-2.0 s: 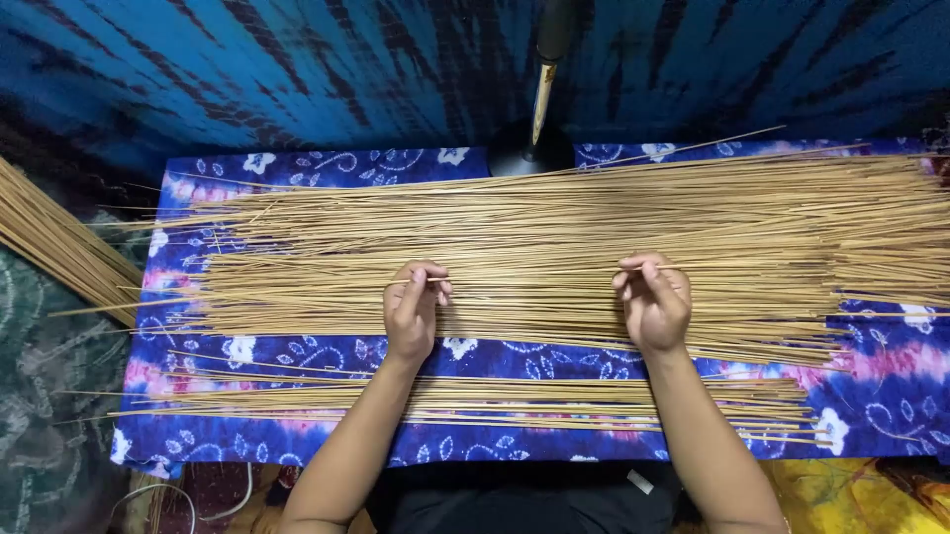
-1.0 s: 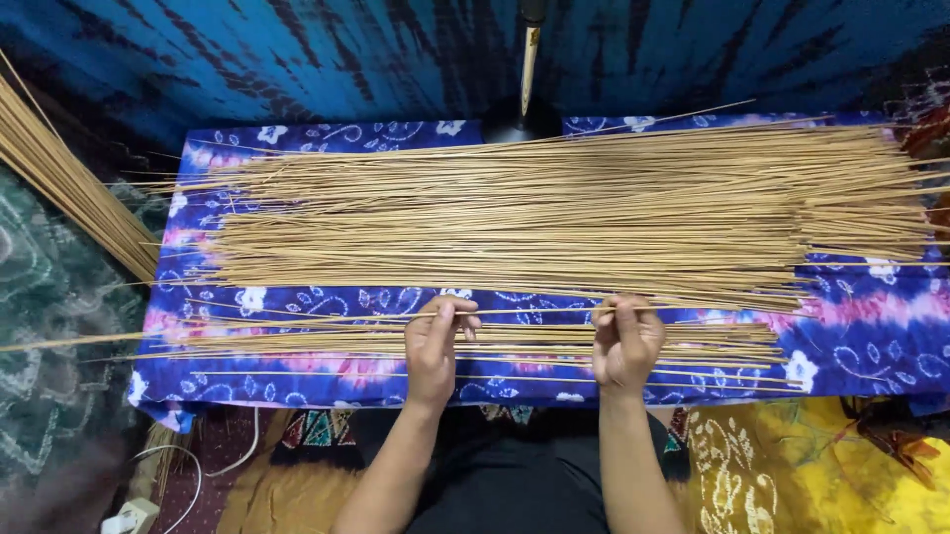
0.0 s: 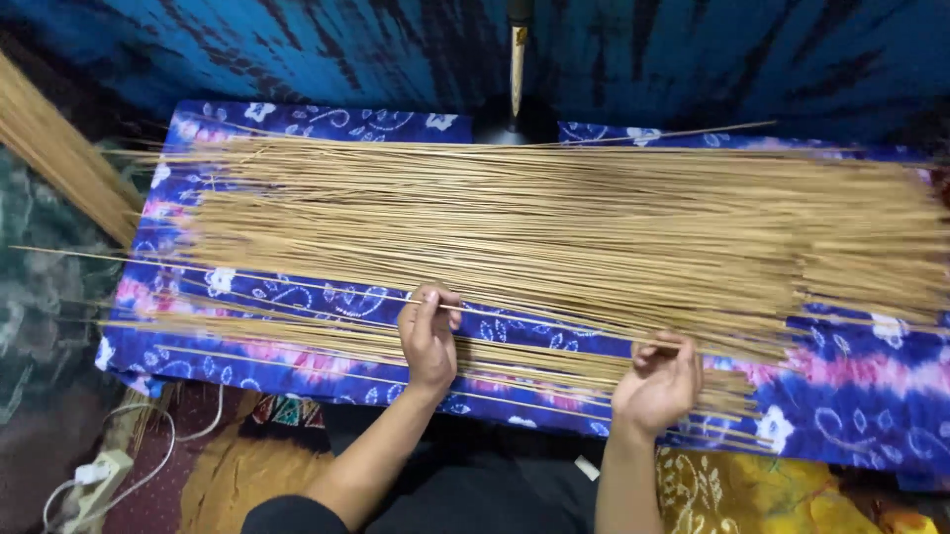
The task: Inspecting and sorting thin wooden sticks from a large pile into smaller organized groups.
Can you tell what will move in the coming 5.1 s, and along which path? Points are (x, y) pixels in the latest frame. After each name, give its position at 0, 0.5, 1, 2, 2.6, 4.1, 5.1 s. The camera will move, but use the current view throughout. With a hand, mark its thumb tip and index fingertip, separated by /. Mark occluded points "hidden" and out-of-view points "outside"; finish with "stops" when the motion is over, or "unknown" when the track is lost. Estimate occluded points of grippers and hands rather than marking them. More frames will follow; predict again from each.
thin wooden stick: (433, 306) (453, 311) (405, 299) (420, 225) (435, 232) (435, 230) (416, 240)
left hand: (433, 290)/(456, 298) (455, 303)/(472, 306) (418, 289)/(445, 302) (394, 203)/(417, 218) (396, 210)/(421, 224) (380, 208)/(412, 223) (403, 218)/(433, 240)
right hand: (692, 344)/(668, 335) (657, 341)/(641, 333) (580, 326)/(564, 327) (592, 228)/(567, 232) (626, 232)/(596, 231) (616, 229)/(584, 226) (554, 243)/(540, 244)

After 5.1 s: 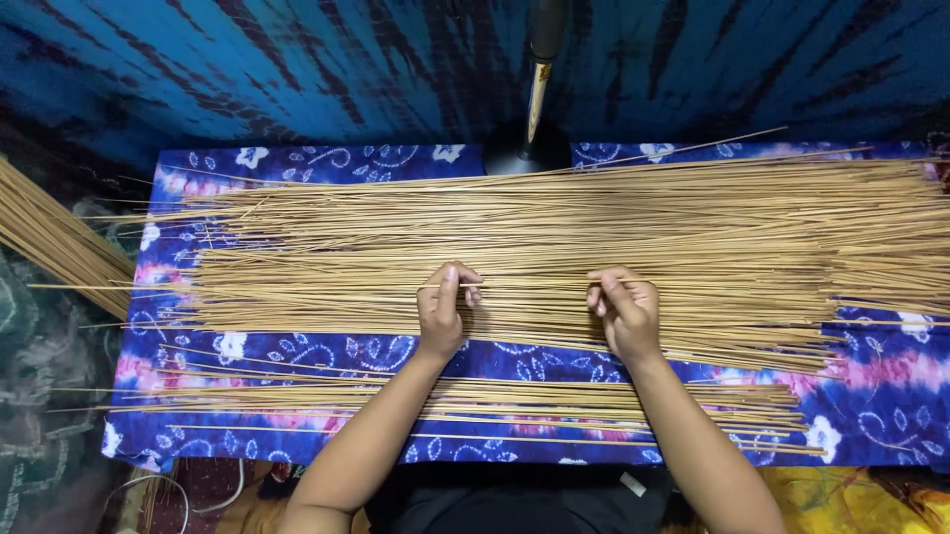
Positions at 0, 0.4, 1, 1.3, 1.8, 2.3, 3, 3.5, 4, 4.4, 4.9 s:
thin wooden stick: (463, 285) (460, 282) (467, 280) (465, 287) (477, 280) (484, 284) (509, 278) (508, 283) (513, 288) (516, 285) (518, 282)
left hand: (452, 266)/(482, 283) (445, 263)/(476, 279) (436, 262)/(467, 278) (446, 268)/(477, 284) (438, 263)/(476, 276) (453, 271)/(486, 282) (421, 262)/(462, 273) (440, 268)/(476, 282) (452, 273)/(484, 288) stops
right hand: (609, 275)/(590, 275) (611, 271)/(595, 272) (639, 266)/(619, 271) (622, 272)/(600, 277) (684, 256)/(627, 250) (673, 257)/(632, 261) (656, 264)/(628, 253) (637, 272)/(625, 265) (614, 277)/(599, 281) (622, 274)/(601, 276) (656, 262)/(626, 262)

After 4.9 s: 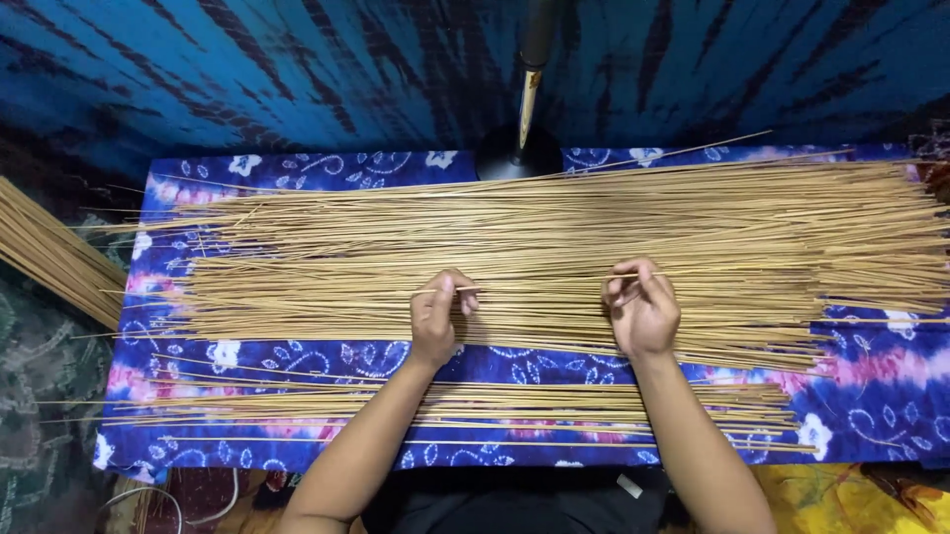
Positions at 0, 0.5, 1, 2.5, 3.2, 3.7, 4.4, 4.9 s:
thin wooden stick: (512, 285) (511, 284) (510, 299) (509, 287) (504, 283) (490, 298) (465, 404) (465, 400)
left hand: (450, 278)/(478, 294) (469, 277)/(489, 291) (502, 298)/(503, 320) (473, 282)/(490, 297) (458, 278)/(477, 295) (430, 290)/(451, 305) (370, 394)/(419, 423) (445, 403)/(446, 393)
right hand: (647, 263)/(618, 264) (619, 274)/(593, 272) (600, 281)/(569, 284) (628, 270)/(613, 270) (669, 260)/(639, 259) (585, 351)/(575, 355) (616, 382)/(613, 381) (598, 391)/(600, 387)

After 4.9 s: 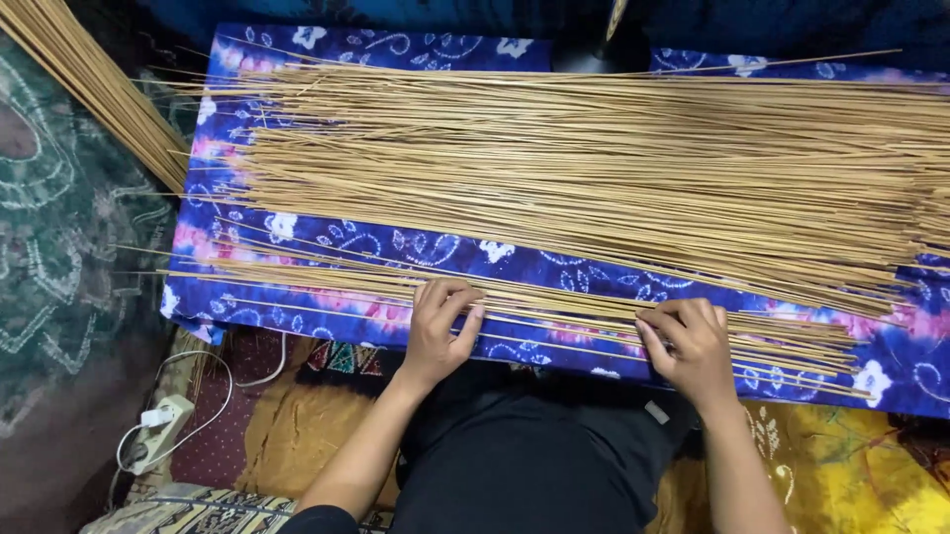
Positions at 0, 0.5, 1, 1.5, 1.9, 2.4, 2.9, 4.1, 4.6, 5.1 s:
thin wooden stick: hidden hidden (584, 234) (596, 202) (606, 218) (634, 167) (569, 180) (556, 186) (526, 192) (508, 199)
left hand: (484, 306)/(485, 297) (511, 249)/(513, 235) (532, 231)/(527, 221) (484, 177)/(499, 174) (496, 196)/(513, 201) (502, 203)/(476, 192) (452, 157)/(465, 138) (487, 163)/(512, 173) (492, 174)/(510, 183) (510, 184)/(530, 197)
right hand: (638, 321)/(641, 318) (608, 255)/(611, 241) (602, 237)/(610, 233) (634, 232)/(629, 231) (643, 233)/(654, 161) (752, 170)/(719, 168) (677, 192)/(651, 190) (673, 191)/(656, 190) (654, 205)/(644, 202) (620, 227)/(613, 219)

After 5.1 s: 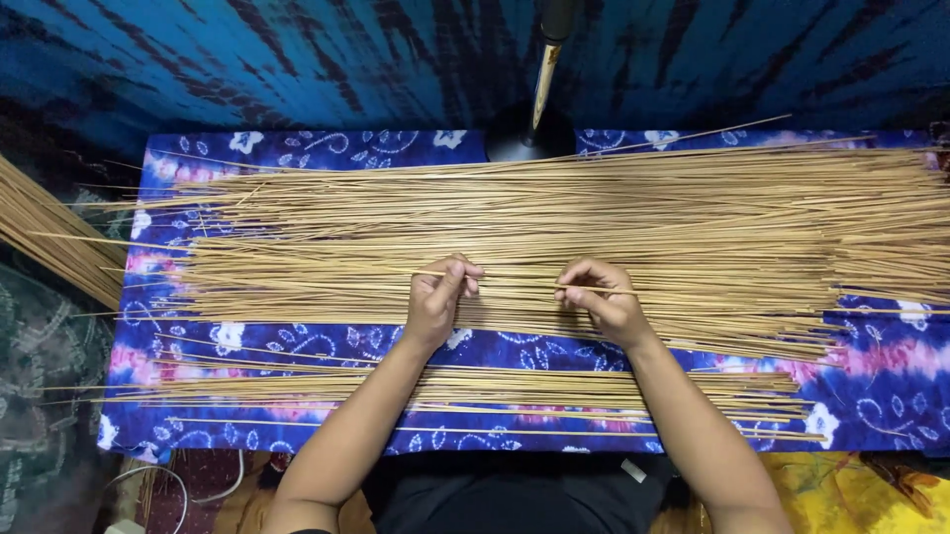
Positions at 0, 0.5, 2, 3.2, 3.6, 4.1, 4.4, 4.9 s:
thin wooden stick: (460, 276) (472, 279) (508, 284) (512, 285) (506, 286) (503, 285) stops
left hand: (461, 262)/(482, 270) (472, 267)/(491, 275) (482, 272)/(499, 279) stops
right hand: (570, 292)/(564, 284) (577, 295)/(597, 291) stops

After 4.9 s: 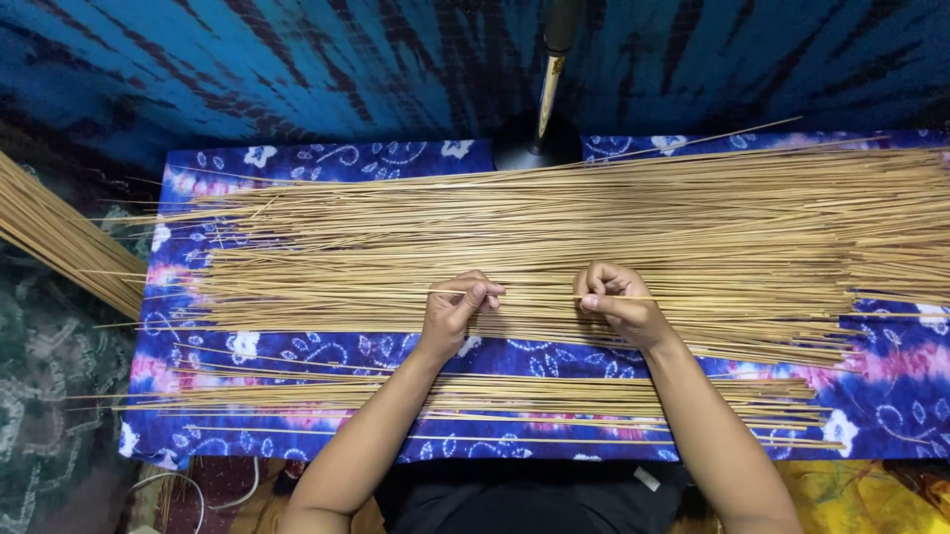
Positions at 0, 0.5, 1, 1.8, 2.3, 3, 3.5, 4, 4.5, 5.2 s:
thin wooden stick: (505, 294) (497, 294) (503, 297) (499, 297) (507, 300) (515, 291) (528, 268) (529, 266) (530, 273) (532, 262)
left hand: (487, 283)/(505, 292) (485, 283)/(503, 292) (484, 286)/(504, 295) (475, 296)/(503, 293) (478, 298)/(506, 295) (459, 283)/(488, 280) (436, 268)/(461, 263) (443, 272)/(465, 267) (462, 274)/(481, 272) (438, 266)/(457, 264)
right hand: (586, 301)/(604, 296) (583, 306)/(608, 301) (587, 306)/(601, 300) (592, 308)/(607, 301) (596, 309)/(604, 303) (612, 296)/(618, 290) (675, 250)/(649, 248) (649, 254)/(632, 256) (622, 260)/(605, 266) (653, 249)/(637, 247)

